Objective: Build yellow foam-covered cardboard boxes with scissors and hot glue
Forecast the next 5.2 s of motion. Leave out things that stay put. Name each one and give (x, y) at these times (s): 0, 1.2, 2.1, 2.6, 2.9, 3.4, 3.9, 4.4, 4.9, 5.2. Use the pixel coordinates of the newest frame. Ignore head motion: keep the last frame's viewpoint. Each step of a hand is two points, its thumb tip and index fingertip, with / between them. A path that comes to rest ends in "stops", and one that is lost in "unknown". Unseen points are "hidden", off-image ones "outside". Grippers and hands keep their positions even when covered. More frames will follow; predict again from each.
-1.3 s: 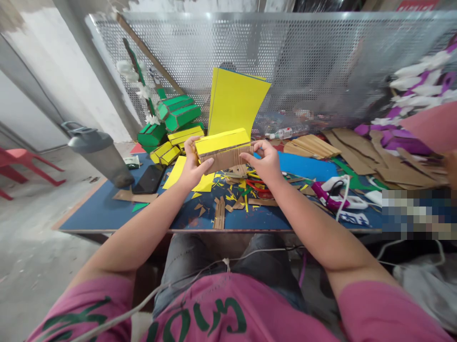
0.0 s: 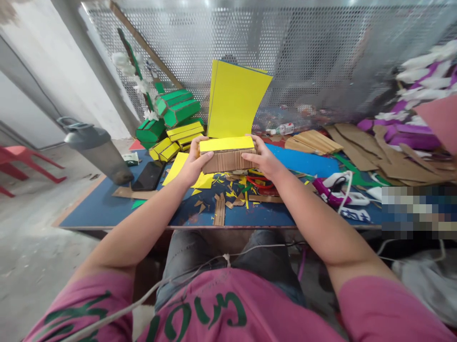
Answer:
yellow foam-covered cardboard box: (227, 154) (231, 155) (220, 142) (217, 140) (216, 140) (222, 150) (223, 157) stops
dark blue hot glue gun: (294, 176) (294, 176) (294, 176) (294, 176) (294, 176) (282, 178) (294, 164) (275, 178) (257, 182) (262, 182)
left hand: (212, 153)/(207, 140) (223, 165)/(212, 144) (213, 157)/(195, 133) (213, 160)/(191, 135) (206, 151)/(192, 133) (199, 151)/(208, 140) (199, 153)/(213, 148) (200, 153)/(208, 139) (202, 155)/(206, 139) (202, 156)/(204, 137)
right hand: (241, 155)/(244, 136) (231, 162)/(246, 134) (244, 149)/(251, 139) (235, 167)/(242, 157) (239, 168)/(231, 147) (280, 182)/(283, 176) (290, 173)/(291, 169) (269, 187)/(270, 181) (262, 192)/(257, 186) (269, 193)/(264, 186)

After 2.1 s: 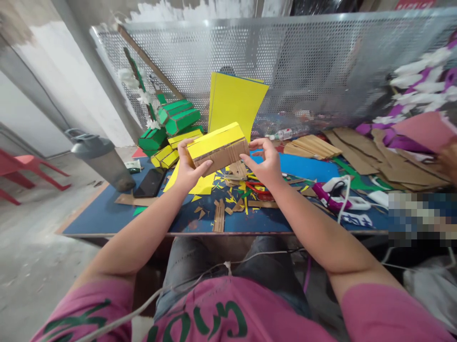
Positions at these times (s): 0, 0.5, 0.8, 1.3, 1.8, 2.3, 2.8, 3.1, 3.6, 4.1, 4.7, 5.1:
yellow foam-covered cardboard box: (218, 149) (214, 148) (214, 147) (221, 157) (222, 164) (222, 161) (221, 162) (221, 163) (221, 163) (227, 166) stops
dark blue hot glue gun: (289, 180) (289, 180) (289, 180) (280, 183) (291, 169) (269, 184) (252, 188) (257, 188) (262, 188) (286, 169) hidden hidden
left hand: (211, 164)/(194, 141) (212, 167)/(190, 143) (204, 158)/(192, 141) (198, 158)/(207, 147) (198, 160)/(212, 155) (199, 160)/(207, 146) (201, 162)/(205, 146) (201, 163)/(203, 145) (202, 163)/(202, 142) (215, 177)/(205, 150) (219, 183)/(206, 155) (218, 186)/(206, 155)
right hand: (241, 155)/(248, 146) (233, 173)/(239, 163) (236, 174)/(228, 154) (279, 187)/(282, 181) (288, 178)/(288, 174) (264, 193)/(266, 187) (259, 198)/(253, 191) (265, 199)/(260, 192) (274, 203)/(268, 195) (286, 174)/(288, 162) (245, 181)/(252, 140) (244, 180)/(250, 145)

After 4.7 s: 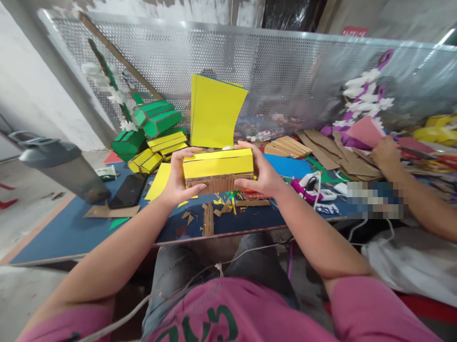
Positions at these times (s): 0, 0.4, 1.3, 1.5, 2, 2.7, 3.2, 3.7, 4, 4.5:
yellow foam-covered cardboard box: (218, 170) (217, 169) (216, 166) (216, 166) (216, 165) (214, 166) (216, 167) (218, 161) (209, 159) (217, 169)
left hand: (207, 187)/(192, 159) (206, 189)/(192, 158) (207, 177)/(198, 151) (208, 177)/(198, 152) (214, 178)/(198, 153) (206, 175)/(198, 151) (203, 172)/(200, 155) (207, 191)/(193, 143) (208, 184)/(203, 151) (202, 182)/(225, 170)
right hand: (233, 183)/(237, 142) (232, 181)/(235, 148) (227, 176)/(230, 150) (226, 176)/(230, 151) (221, 177)/(230, 148) (228, 174)/(228, 150) (228, 170)/(227, 155) (238, 158)/(230, 159) (228, 167)/(231, 148) (216, 191)/(217, 156)

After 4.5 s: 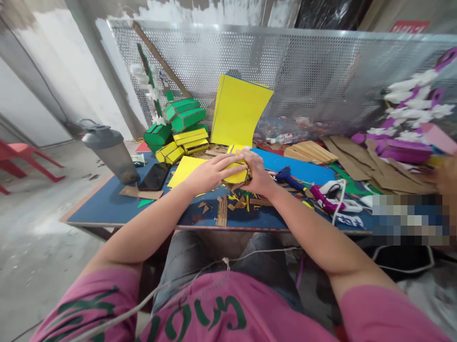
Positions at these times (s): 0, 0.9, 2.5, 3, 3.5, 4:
yellow foam-covered cardboard box: (236, 165) (237, 165) (232, 173) (231, 173) (232, 170) (233, 170)
left hand: (220, 176)/(245, 166) (235, 183)/(236, 150) (212, 174)/(209, 159) (220, 167)/(215, 161) (223, 165)/(221, 167) (224, 165)/(222, 167)
right hand: (233, 186)/(238, 152) (236, 187)/(244, 151) (240, 183)/(238, 157) (238, 186)/(236, 159) (241, 173)/(240, 155) (242, 171)/(240, 155)

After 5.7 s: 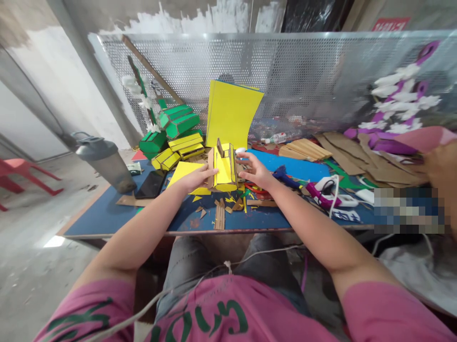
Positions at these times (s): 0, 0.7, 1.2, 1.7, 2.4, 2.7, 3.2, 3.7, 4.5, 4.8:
yellow foam-covered cardboard box: (224, 168) (232, 167) (233, 164) (229, 164) (228, 165) stops
left hand: (219, 170)/(219, 165) (226, 183)/(223, 158) (188, 163)/(181, 164) (153, 188)/(138, 197) (153, 190)/(131, 208) stops
right hand: (238, 174)/(237, 155) (236, 184)/(233, 160) (237, 179)/(236, 157) (235, 182)/(234, 156) stops

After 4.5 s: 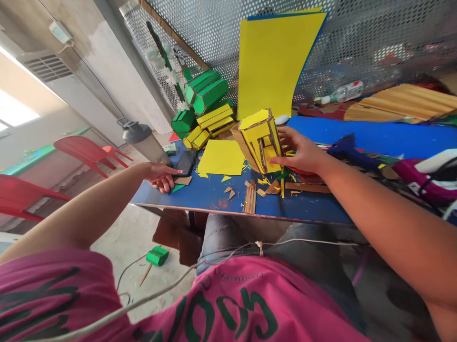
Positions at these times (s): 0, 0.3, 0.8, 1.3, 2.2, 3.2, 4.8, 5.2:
yellow foam-covered cardboard box: (259, 143) (259, 143) (260, 138) (271, 135) (260, 132) (275, 133) (267, 136) (264, 135)
left hand: (184, 172)/(171, 187) (185, 171)/(171, 188) (203, 169)/(200, 177) (262, 153)/(260, 140) (253, 145)/(252, 136) (259, 156)/(252, 137) (256, 159)/(249, 129) (256, 157)/(248, 133)
right hand: (268, 163)/(267, 132) (268, 163)/(267, 132) (267, 156)/(266, 132) (269, 149)/(271, 128) (262, 138)/(267, 128) (267, 165)/(267, 146) (255, 158)/(257, 146) (255, 156)/(252, 146)

